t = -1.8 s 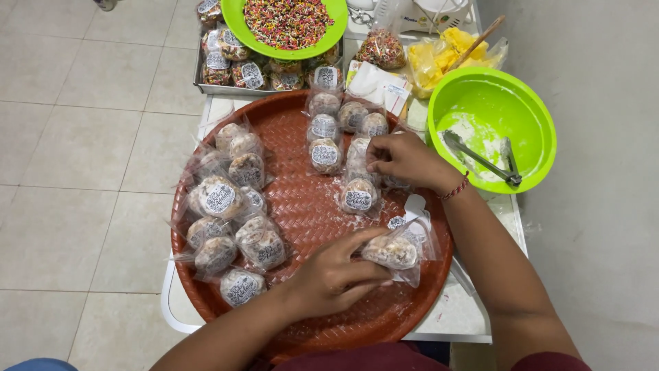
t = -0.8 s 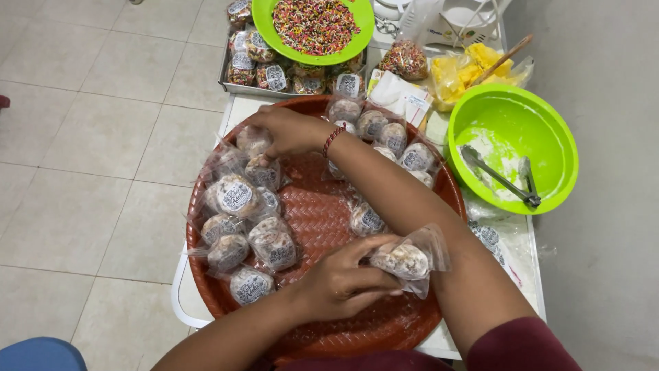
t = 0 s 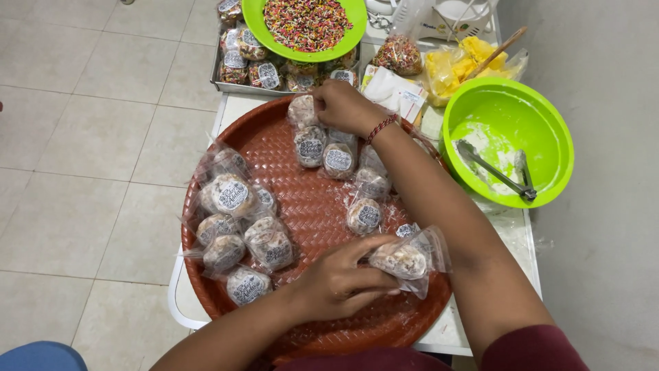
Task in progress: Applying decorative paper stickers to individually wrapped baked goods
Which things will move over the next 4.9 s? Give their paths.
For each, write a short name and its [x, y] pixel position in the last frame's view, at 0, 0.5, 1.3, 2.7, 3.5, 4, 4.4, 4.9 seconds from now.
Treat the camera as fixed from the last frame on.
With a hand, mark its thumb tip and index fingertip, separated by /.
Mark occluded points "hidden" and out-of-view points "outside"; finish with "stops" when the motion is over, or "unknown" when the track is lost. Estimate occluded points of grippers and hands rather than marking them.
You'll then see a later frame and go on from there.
wrapped powdered pastry: [401, 260] [394, 257] [392, 259] [404, 275] [411, 284] stops
large wrapped pastry with label: [229, 194] [229, 194] [297, 179] [375, 129] [380, 131] stops
wrapped pastry with label: [261, 201] [261, 201] [305, 197] [303, 214] [312, 162] [316, 167] stops
large wrapped pastry with label: [269, 243] [269, 243] [269, 243] [269, 243] [269, 243] [269, 243] [269, 243] [278, 259]
left hand: [394, 297]/[395, 287] [393, 297]/[396, 285] [389, 298]/[388, 289] [402, 309]/[408, 299] [400, 319]/[410, 307] [400, 319]/[408, 308] [402, 322]/[410, 311] [401, 325]/[410, 312]
right hand: [321, 113]/[323, 111] [240, 180]/[228, 125] [304, 161]/[312, 159] [383, 113]/[387, 91] [321, 164]/[332, 155] [321, 175]/[324, 146] [277, 221]/[260, 180] [251, 263]/[201, 249]

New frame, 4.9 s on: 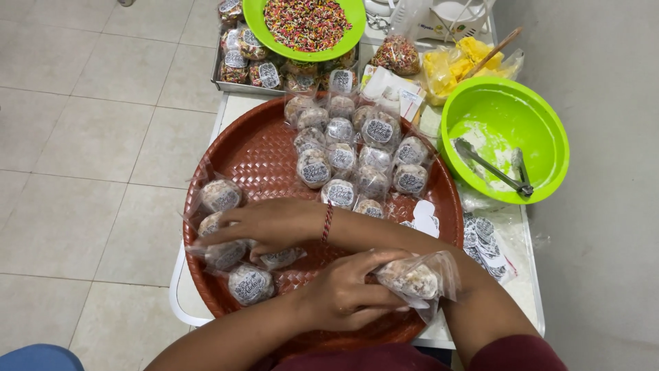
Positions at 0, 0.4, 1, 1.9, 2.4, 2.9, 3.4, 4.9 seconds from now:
wrapped powdered pastry: [411, 278] [408, 280] [398, 267] [392, 264] [392, 266] [392, 264] [390, 262] [385, 258]
wrapped pastry with label: [226, 253] [248, 243] [396, 197] [401, 194] stops
large wrapped pastry with label: [278, 254] [291, 253] [421, 225] [416, 225] [416, 225] [416, 225] [430, 213] [431, 226]
left hand: [400, 315]/[409, 302] [398, 315]/[412, 305] [391, 303]/[403, 293] [394, 297]/[399, 290] [392, 296]/[396, 292] [395, 295]/[399, 290] [394, 295]/[397, 288] [391, 290]/[393, 285]
right hand: [251, 257]/[203, 243] [278, 239]/[265, 237] [418, 200]/[413, 193] [450, 235]/[446, 227] [435, 267]/[425, 249] [439, 239]/[455, 228] [443, 201]/[443, 190] [453, 216]/[476, 201]

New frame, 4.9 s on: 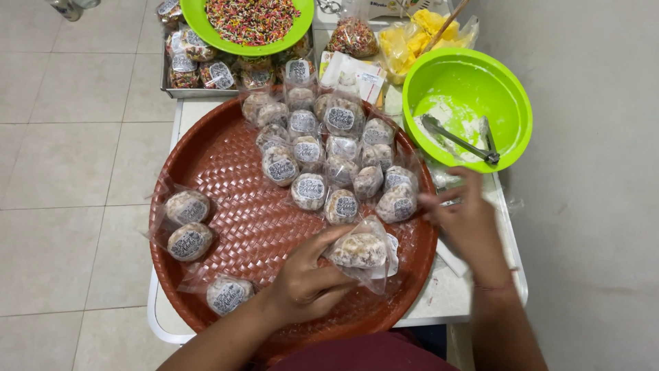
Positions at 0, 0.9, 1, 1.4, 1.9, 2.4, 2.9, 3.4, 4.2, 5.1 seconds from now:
wrapped powdered pastry: [358, 250] [355, 251] [354, 251] [354, 247] [345, 243] [343, 245] [342, 243] [340, 242] [325, 201] [328, 186]
bunch of paper stickers: [447, 231] [447, 231] [463, 207] [451, 215] [428, 255] [375, 275] stops
single printed paper sticker: hidden hidden hidden hidden [456, 205] [456, 205] [452, 212] [463, 211] [347, 230] [387, 161]
left hand: [367, 282]/[368, 277] [360, 277]/[367, 277] [362, 279]/[365, 279] [357, 278]/[354, 278] [357, 272]/[356, 274] [357, 274]/[357, 274] [354, 272]/[354, 272] [352, 274]/[354, 272] [333, 233]/[333, 232] [333, 210]/[334, 207]
right hand: [427, 197]/[448, 179] [435, 234]/[441, 195] [444, 227]/[442, 195] [457, 229]/[450, 196] [431, 252]/[410, 219] [427, 281]/[399, 251] [451, 224]/[452, 200] [471, 219]/[465, 205] [357, 245]/[358, 220] [399, 164]/[402, 150]

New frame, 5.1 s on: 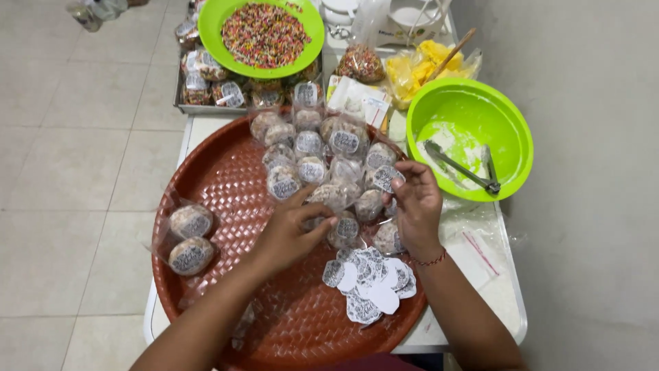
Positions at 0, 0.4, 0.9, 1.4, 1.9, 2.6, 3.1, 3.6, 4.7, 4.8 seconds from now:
wrapped powdered pastry: [328, 199] [332, 201] [335, 208] [338, 196] [358, 228] [343, 217] [338, 219] [349, 235] [334, 214] [333, 214]
single printed paper sticker: [387, 178] [391, 191] [378, 193] [357, 221] [388, 227] [388, 193] [378, 192] [396, 190] [361, 209] [360, 209]
left hand: [333, 223]/[333, 219] [335, 226]/[335, 221] [336, 233]/[334, 227] [340, 228]/[343, 218] [329, 216]/[337, 204] [342, 234]/[344, 210] [341, 236]/[345, 210] [345, 253]/[355, 221] [338, 228]/[333, 200] [338, 227]/[333, 201]
right hand: [398, 181]/[402, 168] [395, 189]/[413, 173] [381, 190]/[389, 171] [356, 215]/[352, 207] [392, 216]/[391, 212] [391, 185]/[395, 175] [386, 188]/[388, 173] [404, 190]/[418, 179] [373, 207]/[374, 200] [372, 208]/[372, 200]

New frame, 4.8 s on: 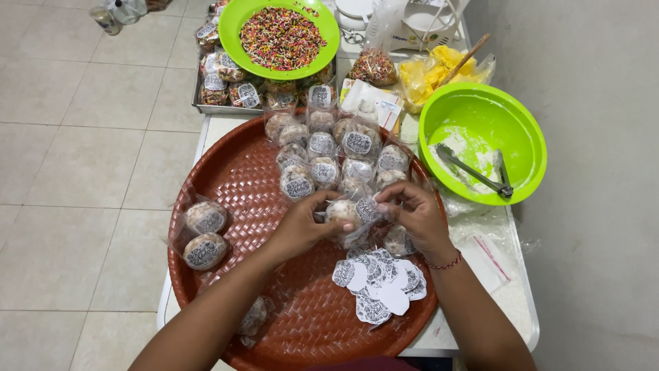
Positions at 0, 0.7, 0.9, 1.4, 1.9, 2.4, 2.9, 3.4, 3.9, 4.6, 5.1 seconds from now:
wrapped powdered pastry: [343, 213] [346, 207] [348, 208] [346, 212] [378, 238] [381, 251] stops
wrapped pastry with label: [206, 217] [206, 217] [206, 217] [206, 217] [206, 217] [206, 217] [207, 218] [289, 218] [350, 197] [346, 202] [346, 202]
wrapped pastry with label: [206, 251] [206, 251] [206, 251] [206, 251] [206, 251] [206, 251] [206, 251] [206, 251] [206, 251] [215, 216] [313, 233]
wrapped pastry with label: [254, 314] [254, 314] [254, 314] [254, 314] [254, 314] [254, 314] [234, 310] [273, 305] [400, 236] [416, 211] [410, 206]
single printed paper sticker: [369, 209] [353, 203] [355, 205] [349, 218] [377, 240] [377, 246] [378, 253] stops
left hand: [347, 227]/[342, 202] [343, 212]/[340, 197] [344, 215]/[340, 198] [345, 216]/[340, 198] [322, 184]/[324, 181] [215, 192]/[196, 178] [207, 233]/[199, 200] [290, 202]/[300, 177] [341, 184]/[349, 147] [194, 200]/[179, 175] [304, 213]/[313, 184]
right hand: [381, 208]/[381, 201] [397, 196]/[370, 195] [397, 196]/[371, 191] [375, 213]/[362, 212] [389, 231]/[389, 223] [316, 278]/[302, 269] [236, 335]/[230, 289] [271, 289]/[268, 287] [404, 233]/[399, 229] [399, 209]/[403, 205] [332, 267]/[333, 195]

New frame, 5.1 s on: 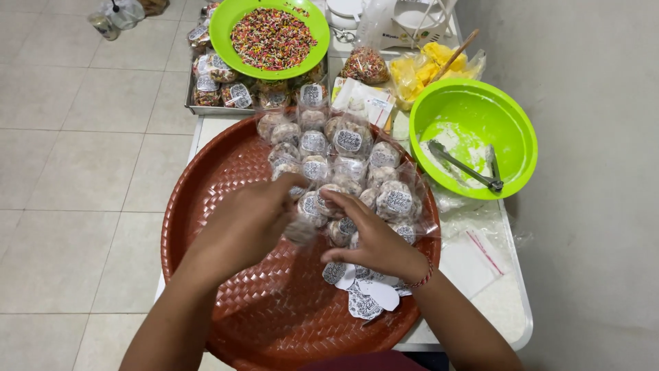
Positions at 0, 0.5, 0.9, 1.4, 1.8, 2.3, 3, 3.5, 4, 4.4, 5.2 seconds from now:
wrapped pastry with label: [299, 229] [358, 207] [342, 194] [338, 197] [339, 201] [342, 220] [336, 227] [341, 216] [342, 214] stops
left hand: [292, 211]/[301, 182] [338, 200]/[334, 165] [343, 203]/[337, 174] [345, 207]/[337, 184] [348, 214]/[349, 187] [339, 245]/[357, 205] [337, 244]/[352, 195] [341, 233]/[348, 187] [340, 233]/[348, 186] [344, 231]/[351, 184] [346, 229]/[351, 185]
right hand: [323, 263]/[322, 192] [360, 213]/[354, 186] [377, 193]/[399, 167] [373, 202]/[411, 157] [369, 209]/[391, 165] [368, 212]/[373, 208] [353, 236]/[350, 219] [354, 231]/[360, 221] [354, 226]/[359, 218] stops

